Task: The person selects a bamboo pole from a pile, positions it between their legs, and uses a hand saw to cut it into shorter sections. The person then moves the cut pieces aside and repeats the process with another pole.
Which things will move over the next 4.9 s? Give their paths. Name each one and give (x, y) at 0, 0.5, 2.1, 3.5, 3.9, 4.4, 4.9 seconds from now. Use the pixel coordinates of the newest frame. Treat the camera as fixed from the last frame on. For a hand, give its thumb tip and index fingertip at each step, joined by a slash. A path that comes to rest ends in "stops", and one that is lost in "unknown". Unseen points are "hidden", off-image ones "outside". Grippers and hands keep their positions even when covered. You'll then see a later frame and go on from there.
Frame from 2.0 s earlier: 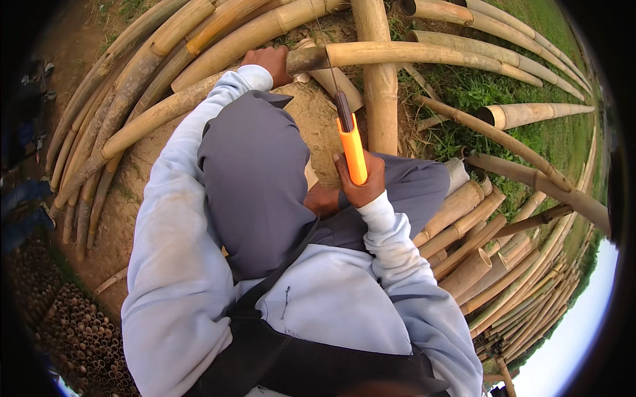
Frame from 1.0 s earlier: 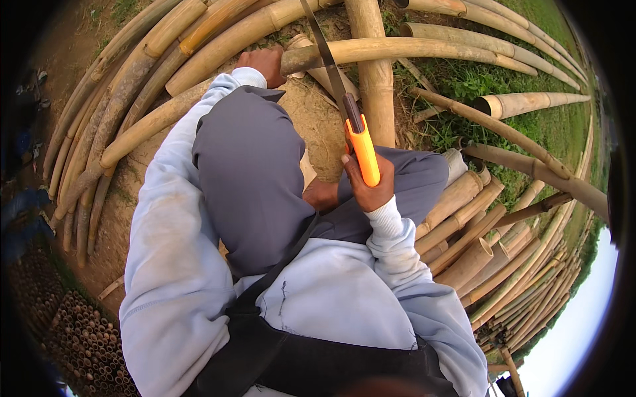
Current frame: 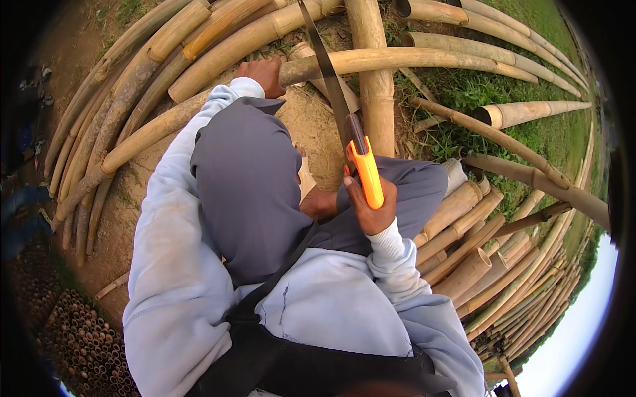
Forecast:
hand saw with orange handle: (354, 127) (354, 137) (343, 106) (327, 100) (327, 97) (345, 180) (342, 185)
long bamboo pole with dark patch: (293, 71) (291, 72) (292, 69) (255, 86) (251, 84) (255, 81) (257, 77)
left hand: (278, 85)/(272, 68) (279, 88)/(272, 67) (279, 87)/(274, 66) (221, 101)/(216, 86) (216, 104)/(211, 88) (218, 97)/(213, 80) (219, 92)/(216, 74)
right hand: (349, 187)/(352, 189) (347, 194)/(352, 197) (336, 158)/(342, 163) (320, 141)/(327, 150) (321, 144)/(331, 152) (340, 232)/(348, 232) (333, 231)/(338, 223)

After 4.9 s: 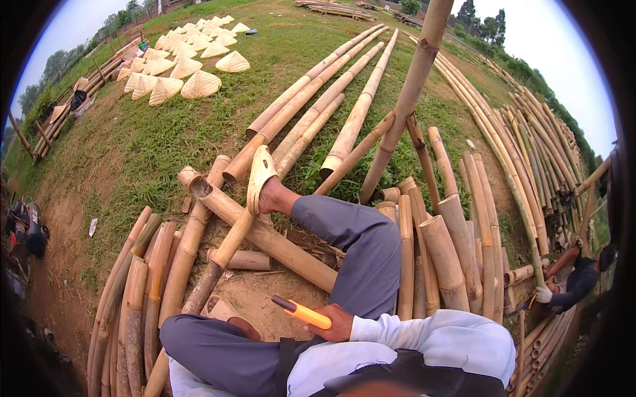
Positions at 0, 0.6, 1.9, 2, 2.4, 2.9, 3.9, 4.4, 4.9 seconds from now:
hand saw with orange handle: (282, 303) (285, 302) (287, 301) (287, 301) (294, 301) (275, 288) (247, 277) stops
left hand: (189, 312)/(179, 302) (189, 317)/(179, 308) (194, 295)/(183, 282) (201, 288)/(185, 275) (216, 299)/(200, 286) (216, 298)/(202, 285) (212, 299)/(200, 293) stops
right hand: (305, 330)/(307, 324) (307, 328)/(314, 325) (312, 327)/(315, 324) (312, 327)/(316, 324) (317, 328)/(323, 325) (294, 316)/(299, 313) (268, 302)/(274, 298) stops

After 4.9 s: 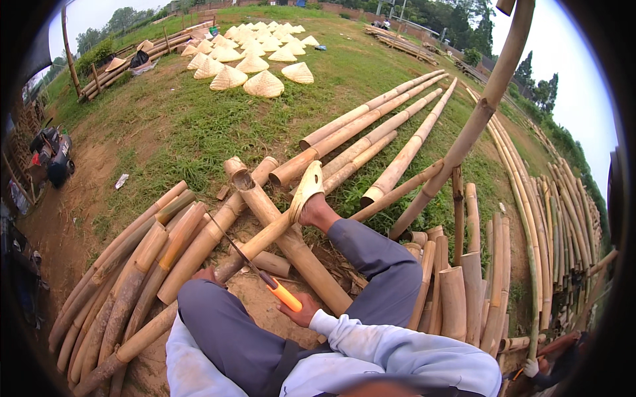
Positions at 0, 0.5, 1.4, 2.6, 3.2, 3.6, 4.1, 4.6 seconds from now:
hand saw with orange handle: (265, 278) (264, 278) (265, 278) (313, 311) (281, 281) (303, 303) (291, 292) (279, 280)
right hand: (277, 307)/(285, 306) (276, 307)/(284, 307) (278, 310)/(285, 309) (322, 338)/(325, 334) (301, 320)/(306, 320) (313, 329)/(311, 322) (308, 326)/(311, 324) (299, 317)/(305, 318)

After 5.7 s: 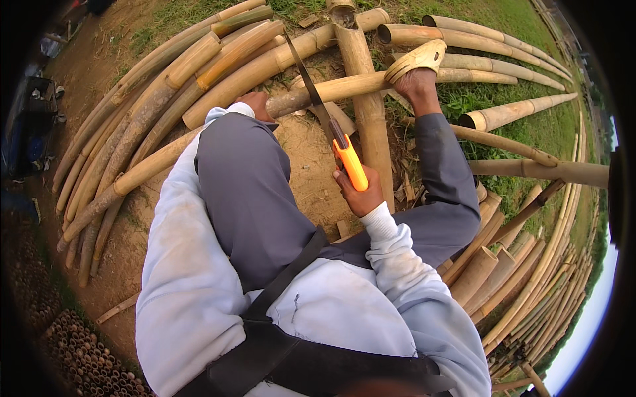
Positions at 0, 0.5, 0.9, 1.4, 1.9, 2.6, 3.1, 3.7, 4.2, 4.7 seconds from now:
long bamboo pole with dark patch: (279, 105) (281, 103) (279, 106) (265, 110) (269, 109) (269, 107) (280, 102) stops
left hand: (271, 124)/(264, 100) (270, 122)/(263, 100) (271, 124)/(263, 104) (266, 128)/(253, 95) (268, 128)/(252, 102) (262, 124)/(254, 104) (267, 110)/(262, 98) (269, 119)/(259, 102) stops
right hand: (334, 174)/(341, 182) (326, 174)/(333, 177) (325, 181)/(335, 184) (324, 184)/(336, 185) (327, 181)/(335, 183) (325, 172)/(333, 178) (325, 163)/(335, 168) (324, 163)/(330, 156) (337, 191)/(344, 193) (336, 186)/(344, 195)

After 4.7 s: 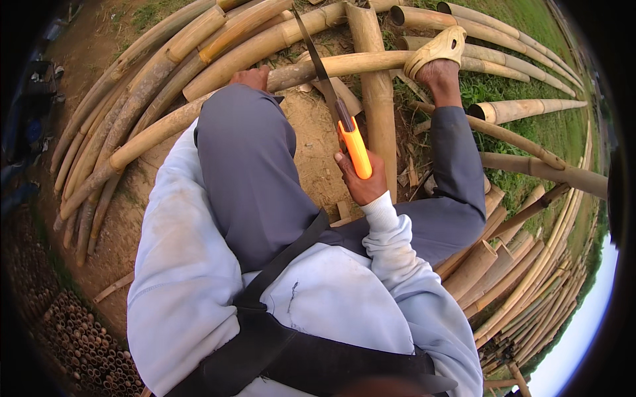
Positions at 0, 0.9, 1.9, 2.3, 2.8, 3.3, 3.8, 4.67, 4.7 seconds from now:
hand saw with orange handle: (342, 111) (342, 106) (339, 103) (341, 98) (357, 138) (366, 175) (368, 193) (341, 114) (348, 134)
right hand: (339, 166)/(347, 175) (341, 163)/(349, 171) (338, 156)/(347, 166) (340, 152)/(349, 162) (353, 186)/(359, 191) (358, 211)/(362, 215) (360, 225)/(365, 228) (338, 162)/(345, 171) (345, 183)/(351, 190)

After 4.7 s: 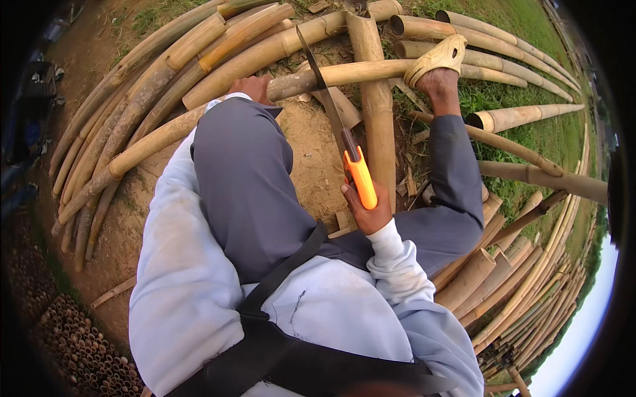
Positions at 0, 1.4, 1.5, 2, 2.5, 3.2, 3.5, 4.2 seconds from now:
hand saw with orange handle: (348, 141) (335, 96) (340, 97) (351, 103) (357, 101) (359, 102) (358, 101) (353, 104)
long bamboo pole with dark patch: (280, 87) (290, 80) (295, 81) (300, 84) (271, 88) (238, 103) (241, 101) (283, 89)
left hand: (275, 104)/(266, 83) (284, 102)/(276, 85) (284, 101)/(276, 86) (290, 97)/(283, 85) (264, 93)/(256, 67) (225, 125)/(215, 104) (227, 125)/(218, 100) (272, 91)/(266, 79)
right hand: (345, 190)/(351, 197) (329, 135)/(335, 136) (335, 136)/(339, 135) (343, 139)/(348, 138) (357, 139)/(359, 132) (358, 138)/(359, 133) (356, 139)/(358, 137) (348, 143)/(352, 136)

